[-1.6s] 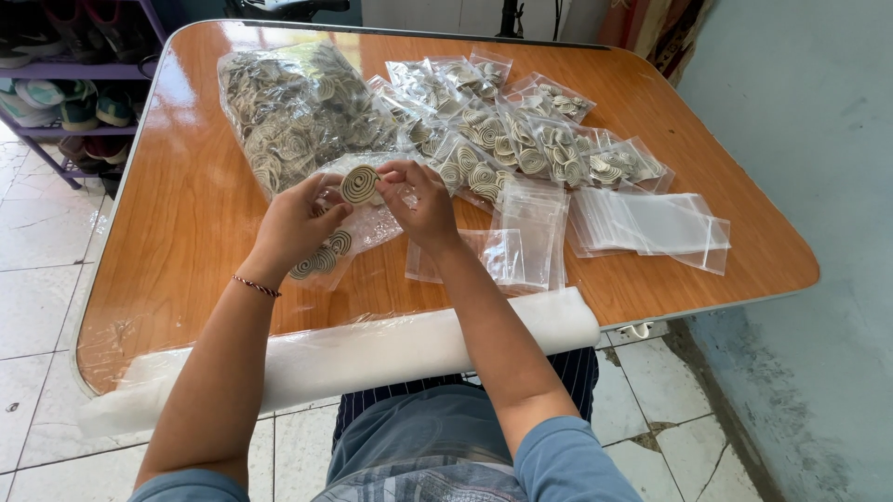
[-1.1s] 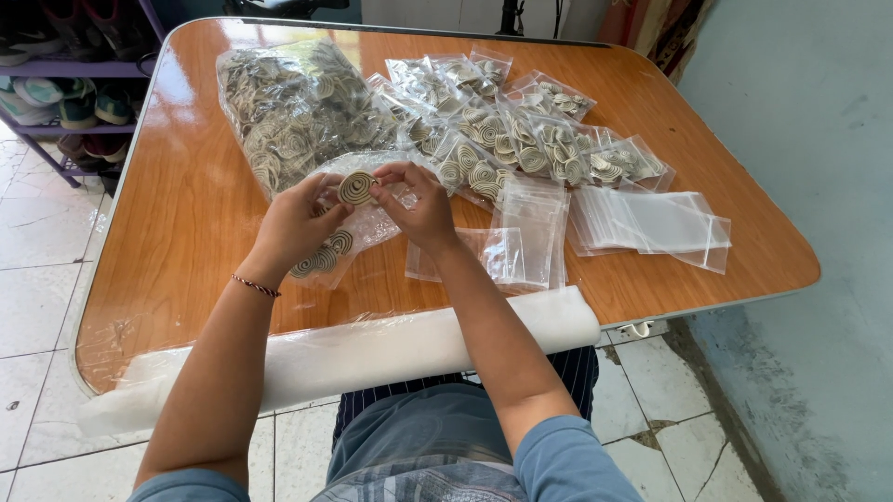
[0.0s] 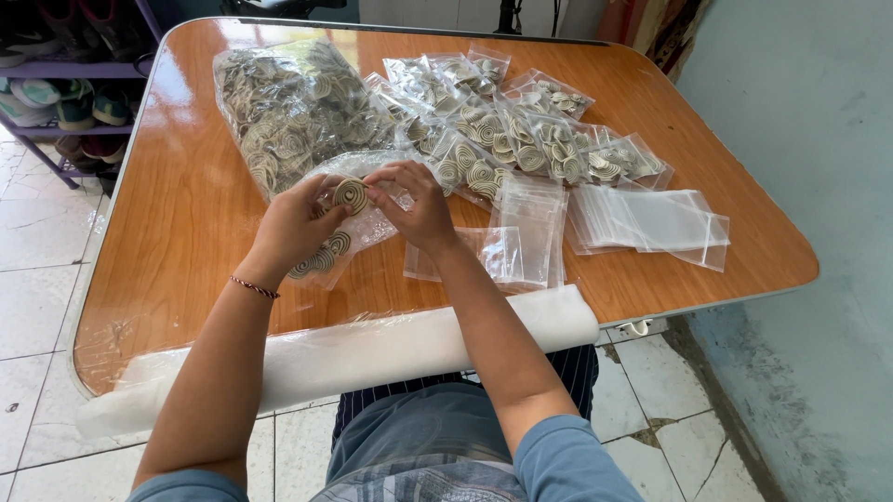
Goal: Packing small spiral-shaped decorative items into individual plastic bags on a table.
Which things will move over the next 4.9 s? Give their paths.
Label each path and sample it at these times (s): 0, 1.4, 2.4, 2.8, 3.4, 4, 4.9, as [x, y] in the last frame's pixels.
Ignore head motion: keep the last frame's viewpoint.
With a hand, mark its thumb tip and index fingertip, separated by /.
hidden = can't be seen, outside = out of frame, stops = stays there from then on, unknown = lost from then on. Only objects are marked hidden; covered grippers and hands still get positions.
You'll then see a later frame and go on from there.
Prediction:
small clear zip bag of spiral pieces: [329, 237] [349, 210] [337, 207] [327, 196] [325, 192] [324, 194] [325, 199]
striped spiral disc: [350, 195] [335, 190] [329, 194] hidden hidden hidden hidden
left hand: [350, 212]/[347, 184] [350, 192]/[350, 170] [328, 171]/[336, 168] [314, 161]/[322, 157] [314, 157]/[321, 155] [313, 162]/[320, 156] [318, 167]/[325, 162]
right hand: [370, 193]/[369, 185] [363, 197]/[363, 192] [385, 179]/[362, 193] [365, 224]/[364, 197] [359, 223]/[363, 198] [353, 230]/[367, 178] [363, 219]/[370, 186]

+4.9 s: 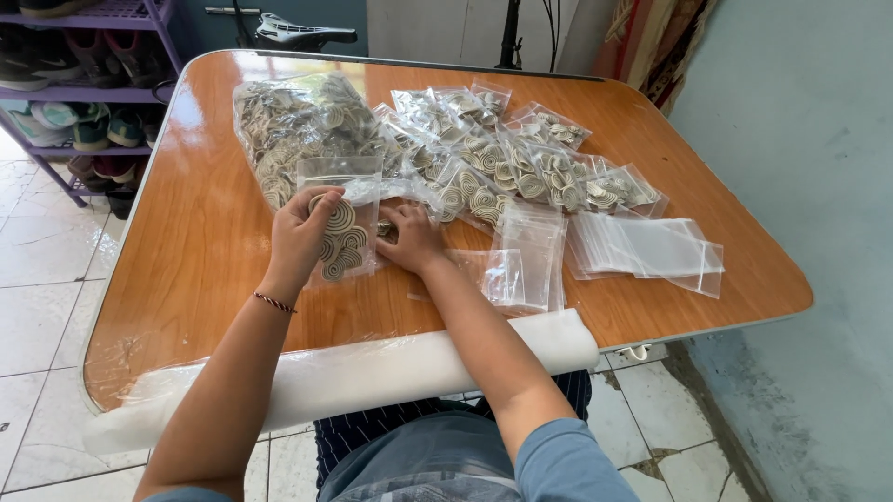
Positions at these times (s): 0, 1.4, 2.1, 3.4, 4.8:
small clear zip bag of spiral pieces: [339, 223] [340, 230] [343, 245] [348, 259] [342, 257]
striped spiral disc: [385, 229] [393, 214] [420, 198] [428, 204] [406, 214]
left hand: [334, 193]/[340, 188] [341, 198]/[345, 191] [346, 209]/[349, 203] [366, 218]/[370, 207] [359, 214]/[361, 203]
right hand: [371, 242]/[379, 211] [381, 223]/[388, 210] [406, 199]/[415, 206] [408, 204]/[405, 199] [393, 219]/[395, 214]

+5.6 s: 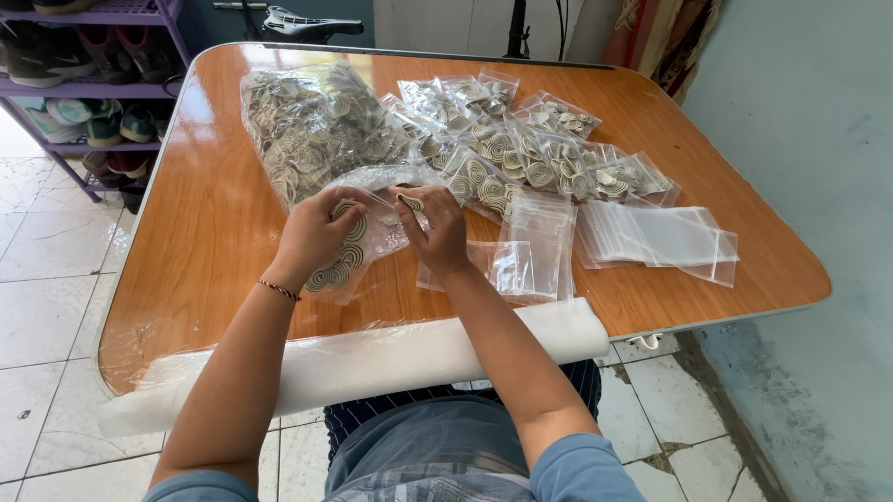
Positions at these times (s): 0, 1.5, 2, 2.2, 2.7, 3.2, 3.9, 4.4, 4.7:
striped spiral disc: [410, 202] [413, 190] [399, 209] [394, 214] [390, 221] [386, 227] [384, 236] hidden hidden
left hand: [362, 209]/[366, 198] [372, 218]/[375, 204] [376, 218]/[378, 205] [375, 216]/[378, 203] [374, 218]/[378, 205] [376, 217]/[378, 204] [377, 222]/[378, 207] [378, 228]/[369, 219] [375, 228]/[371, 216]
right hand: [397, 204]/[393, 193] [411, 199]/[420, 175] [411, 195]/[401, 188] [406, 203]/[396, 196] [397, 209]/[395, 200] [397, 214]/[398, 214] [391, 219]/[391, 221] [389, 223]/[391, 229] [385, 230]/[386, 233]

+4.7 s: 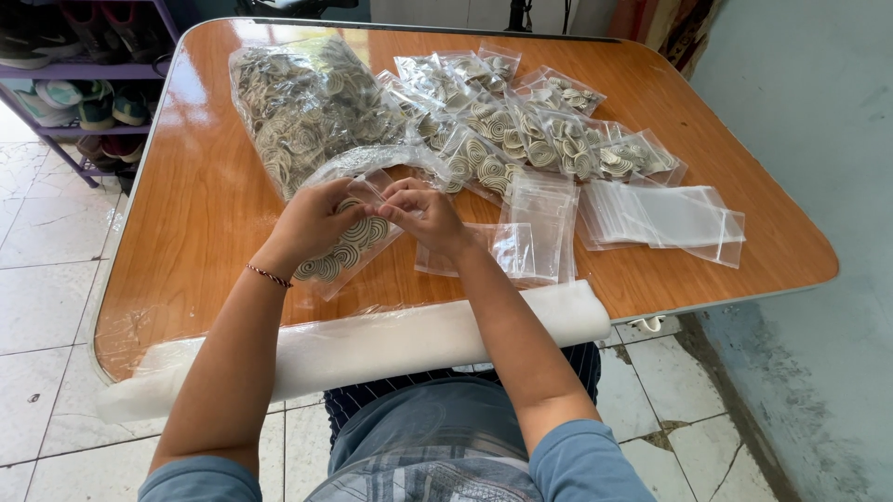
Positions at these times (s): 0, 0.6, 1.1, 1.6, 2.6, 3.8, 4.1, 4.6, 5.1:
small clear zip bag of spiral pieces: [346, 234] [346, 229] [307, 176] [306, 172] [308, 172] [307, 169] [307, 170] stops
left hand: [369, 210]/[365, 198] [366, 194]/[365, 180] [298, 147]/[290, 135] [296, 141]/[287, 133] [299, 147]/[291, 137] stops
right hand: [380, 212]/[381, 215] [421, 173]/[405, 174] [392, 218]/[386, 200] [386, 218]/[378, 185] [359, 189]/[383, 180] [378, 190]/[382, 177] [384, 195]/[391, 175] [391, 202]/[398, 179] [387, 192]/[388, 177]

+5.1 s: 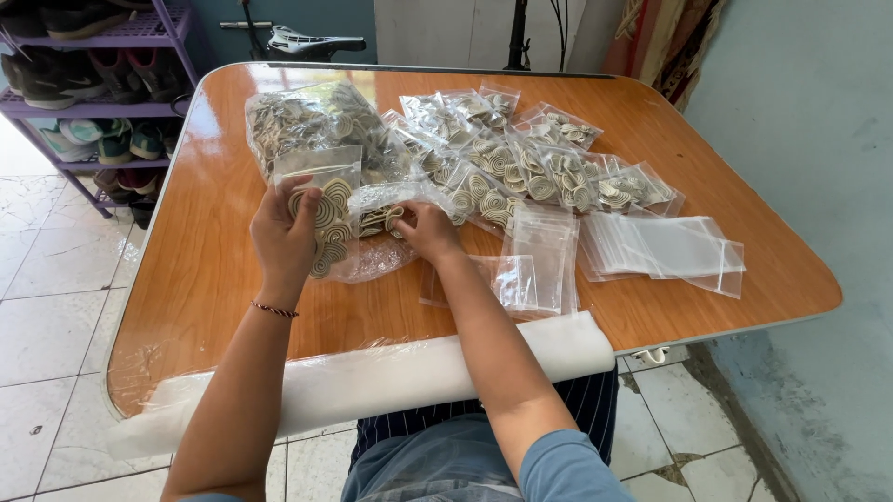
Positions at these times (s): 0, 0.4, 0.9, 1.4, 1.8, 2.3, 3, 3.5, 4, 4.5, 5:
small clear zip bag of spiral pieces: [324, 212] [325, 210] [300, 207] [295, 199] [293, 200] [300, 197] [314, 212] [328, 245] [332, 264] stops
small stack of striped spiral discs: hidden hidden hidden hidden hidden hidden [371, 222] [386, 220] [406, 187] [392, 199] [397, 195]
left hand: [315, 190]/[308, 180] [316, 191]/[309, 181] [283, 174]/[280, 165] [276, 173]/[271, 165] [275, 172]/[270, 164] [281, 173]/[275, 165] [305, 185]/[299, 174] [330, 206]/[329, 194] [349, 232]/[352, 214] [345, 230]/[346, 216] [345, 227]/[344, 213]
right hand: [393, 225]/[394, 211] [391, 223]/[399, 209] [398, 215]/[409, 203] [402, 227]/[401, 219] [388, 224]/[395, 210] [346, 241]/[347, 230] [365, 235]/[367, 218] [387, 228]/[375, 210] [409, 196]/[409, 182] [393, 207]/[391, 206] [400, 201]/[394, 203]

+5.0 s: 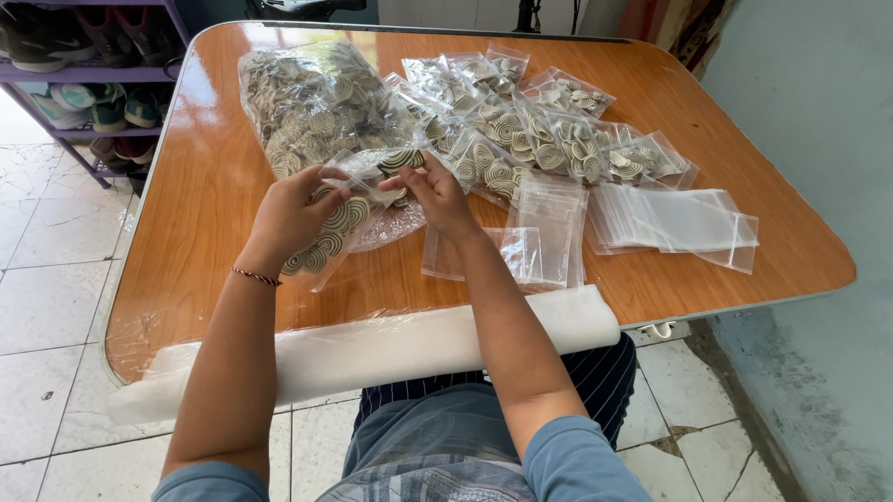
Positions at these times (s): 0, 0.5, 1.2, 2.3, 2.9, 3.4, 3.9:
small stack of striped spiral discs: [400, 162] [388, 179] [381, 174] [379, 190] stops
left hand: [346, 195]/[345, 180] [352, 198]/[353, 182] [355, 197]/[352, 181] [358, 202]/[358, 182] [361, 207]/[360, 190] [359, 219]/[357, 199] [355, 220]/[351, 202]
right hand: [403, 167]/[397, 170] [411, 173]/[399, 185] [401, 172]/[389, 183] [395, 175]/[387, 182] [398, 179]/[386, 189] [388, 188]/[382, 187] [390, 182]/[387, 178]

